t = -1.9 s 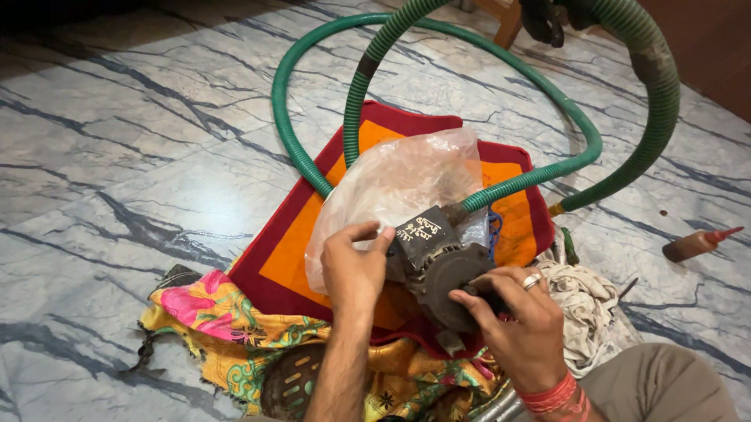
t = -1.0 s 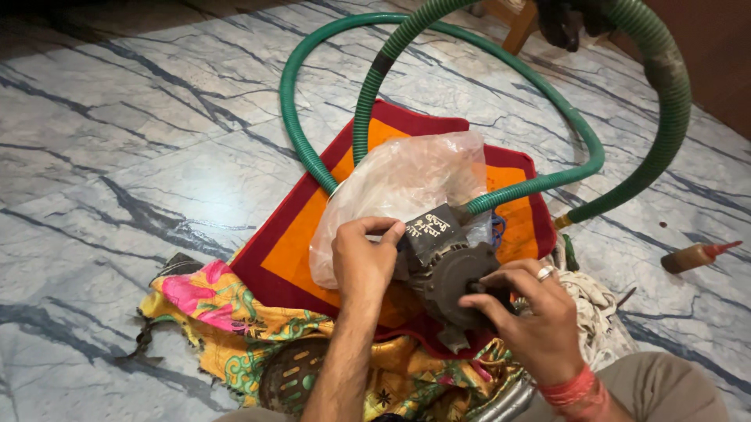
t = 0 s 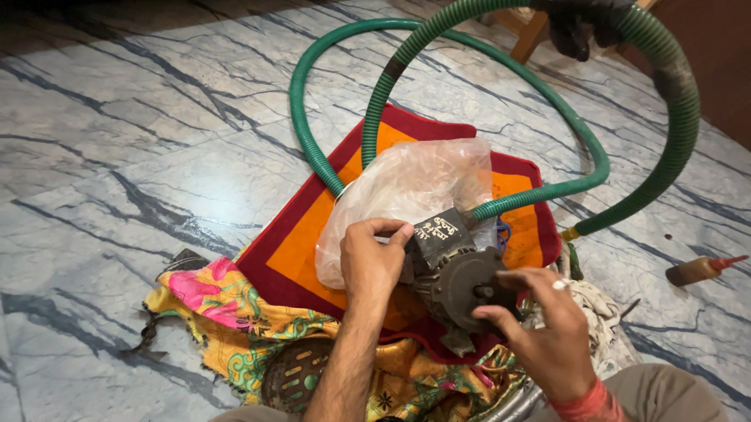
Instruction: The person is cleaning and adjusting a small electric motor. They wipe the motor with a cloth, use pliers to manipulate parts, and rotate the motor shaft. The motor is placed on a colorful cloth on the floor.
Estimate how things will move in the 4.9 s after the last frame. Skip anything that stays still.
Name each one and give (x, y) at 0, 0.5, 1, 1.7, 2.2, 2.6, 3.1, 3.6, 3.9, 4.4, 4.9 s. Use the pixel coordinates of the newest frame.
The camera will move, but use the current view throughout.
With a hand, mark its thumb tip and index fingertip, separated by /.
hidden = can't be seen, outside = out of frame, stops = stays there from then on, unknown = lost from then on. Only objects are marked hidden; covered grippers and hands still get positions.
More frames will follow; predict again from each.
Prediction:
small black electric motor: (458, 273) (456, 271) (455, 275) (455, 270) (468, 261) (471, 265) stops
stained white rag: (598, 325) (598, 325) (598, 325) (598, 325) (598, 325) (598, 325) (572, 325) (592, 284) (586, 275) (592, 281) (584, 291)
left hand: (407, 227)/(402, 226) (407, 226)/(401, 225) (408, 229)/(403, 226) (411, 228)/(401, 226) (446, 295)/(419, 210) stops
right hand: (482, 306)/(502, 282) (477, 293)/(494, 282) (495, 297)/(480, 285) (481, 288)/(496, 280) (495, 285)/(505, 272) (562, 280)/(567, 267) (569, 315)/(574, 290) (612, 263)/(629, 259) (601, 262)/(618, 253) (603, 259)/(614, 238) (602, 260)/(623, 246)

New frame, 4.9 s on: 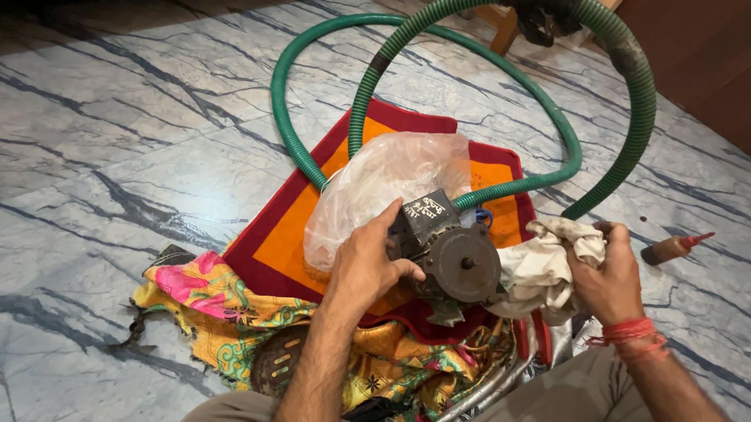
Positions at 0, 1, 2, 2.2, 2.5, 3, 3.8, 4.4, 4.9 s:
stained white rag: (544, 270) (498, 321) (493, 323) (501, 332) (495, 351) (505, 333) stops
red-handled pliers: (530, 331) (530, 331) (530, 331) (530, 331) (530, 331) (535, 287) (569, 263) (651, 221) (575, 280)
left hand: (422, 278)/(396, 198) (419, 279)/(395, 201) (420, 274)/(398, 195) (421, 275)/(396, 195) (424, 277)/(392, 197) (428, 276)/(395, 201) (426, 274)/(394, 194) (425, 272)/(394, 193) (420, 262)/(396, 193)
right hand: (570, 243)/(590, 229) (509, 337)/(495, 311) (495, 316)/(502, 291) (517, 314)/(516, 294) (507, 342)/(505, 318) (522, 315)/(526, 308) (584, 252)/(564, 261) (625, 228)/(647, 208) (601, 284)/(565, 281)

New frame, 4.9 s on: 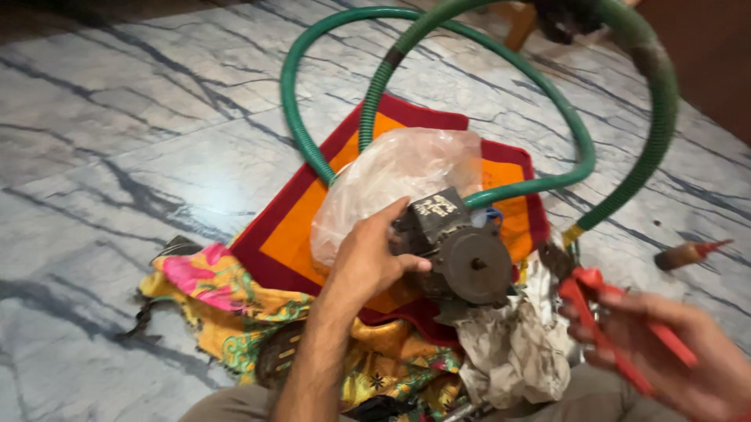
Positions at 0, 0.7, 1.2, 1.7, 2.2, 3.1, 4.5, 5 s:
small black electric motor: (458, 250) (456, 246) (458, 246) (456, 245) (459, 248) (469, 269) stops
red-handled pliers: (590, 299) (590, 347) (571, 276) (550, 252) (549, 241) (546, 243) (490, 226) (487, 229)
left hand: (426, 269)/(404, 196) (423, 247)/(402, 195) (431, 248)/(408, 195) (429, 243)/(412, 198) (432, 238)/(418, 209) (469, 220)/(464, 176) (463, 235)/(492, 198) (468, 240)/(490, 208)
right hand: (612, 300)/(575, 294) (607, 374)/(571, 342) (623, 309)/(580, 271) (594, 271)/(574, 263) (588, 261)/(580, 261) (576, 266)/(564, 258) (591, 220)/(597, 199) (582, 225)/(589, 204)

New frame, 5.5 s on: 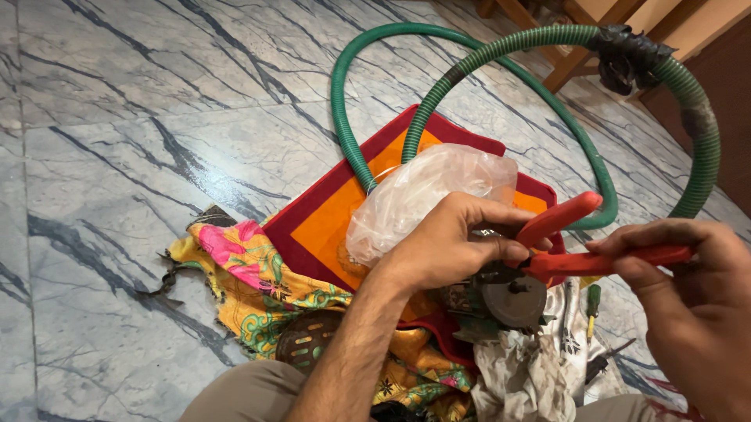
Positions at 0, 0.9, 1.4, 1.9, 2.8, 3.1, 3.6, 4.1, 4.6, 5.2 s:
left hand: (524, 259)/(551, 234) (523, 256)/(556, 228) (521, 256)/(556, 224) (518, 255)/(548, 229) (522, 259)/(548, 224) (522, 259)/(547, 225) (512, 256)/(531, 221) (510, 252)/(524, 226) (504, 257)/(516, 241) (499, 249)/(510, 232)
right hand: (630, 256)/(641, 233) (620, 257)/(638, 234) (628, 252)/(645, 228) (631, 259)/(655, 237) (625, 251)/(650, 230) (621, 245)/(645, 222) (627, 244)/(541, 181) (713, 188)/(562, 220) (644, 172)/(555, 235) (647, 151)/(554, 223)

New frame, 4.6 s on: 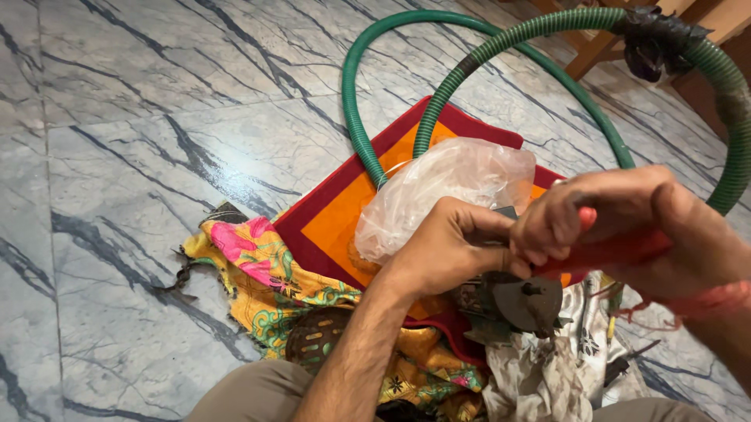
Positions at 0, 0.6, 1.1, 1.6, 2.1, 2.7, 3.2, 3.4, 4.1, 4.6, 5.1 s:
red-handled pliers: (563, 258) (560, 246) (555, 241) (564, 230) (561, 219) (567, 217) (554, 242) (553, 255) (548, 276) stops
left hand: (521, 265)/(534, 247) (516, 256)/(527, 238) (513, 253)/(526, 238) (518, 245)/(529, 231) (518, 249)/(520, 226) (520, 256)/(526, 231) (533, 269)/(535, 242) (530, 269)/(541, 247) (534, 267)/(541, 247) (537, 266)/(546, 248) (526, 254)/(540, 239)
right hand: (680, 182)/(577, 245) (684, 157)/(576, 232) (674, 154)/(568, 228) (678, 153)/(561, 232) (667, 138)/(569, 241) (658, 149)/(575, 231) (692, 184)/(563, 220) (727, 236)/(575, 213) outside/(597, 229) (727, 278)/(588, 242) (654, 248)/(595, 242)

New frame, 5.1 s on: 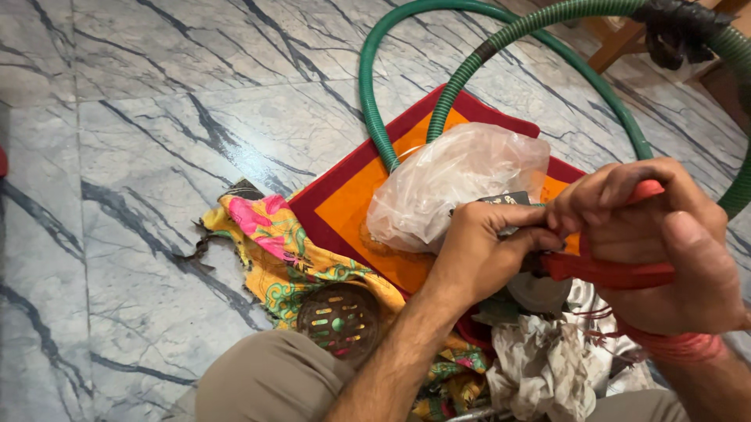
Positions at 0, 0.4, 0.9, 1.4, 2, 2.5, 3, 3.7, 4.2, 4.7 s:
red-handled pliers: (561, 260) (558, 256) (562, 251) (586, 259) (465, 396) (465, 396) (452, 396) (511, 409) (639, 317) (619, 308)
left hand: (545, 236)/(560, 222) (534, 228)/(553, 217) (530, 238)/(544, 224) (552, 258)/(567, 226) (509, 212)/(506, 192) (502, 232)/(494, 223) (474, 229)/(466, 220) (480, 230)/(472, 221) (504, 258)/(493, 257) (502, 260)/(491, 257)
right hand: (679, 222)/(618, 221) (662, 216)/(605, 211) (663, 220)/(591, 219) outside/(694, 206) outside/(718, 337) (503, 382)/(509, 371) (456, 416)/(469, 378) outside/(514, 402) (618, 331)/(598, 317) (593, 325)/(583, 311)

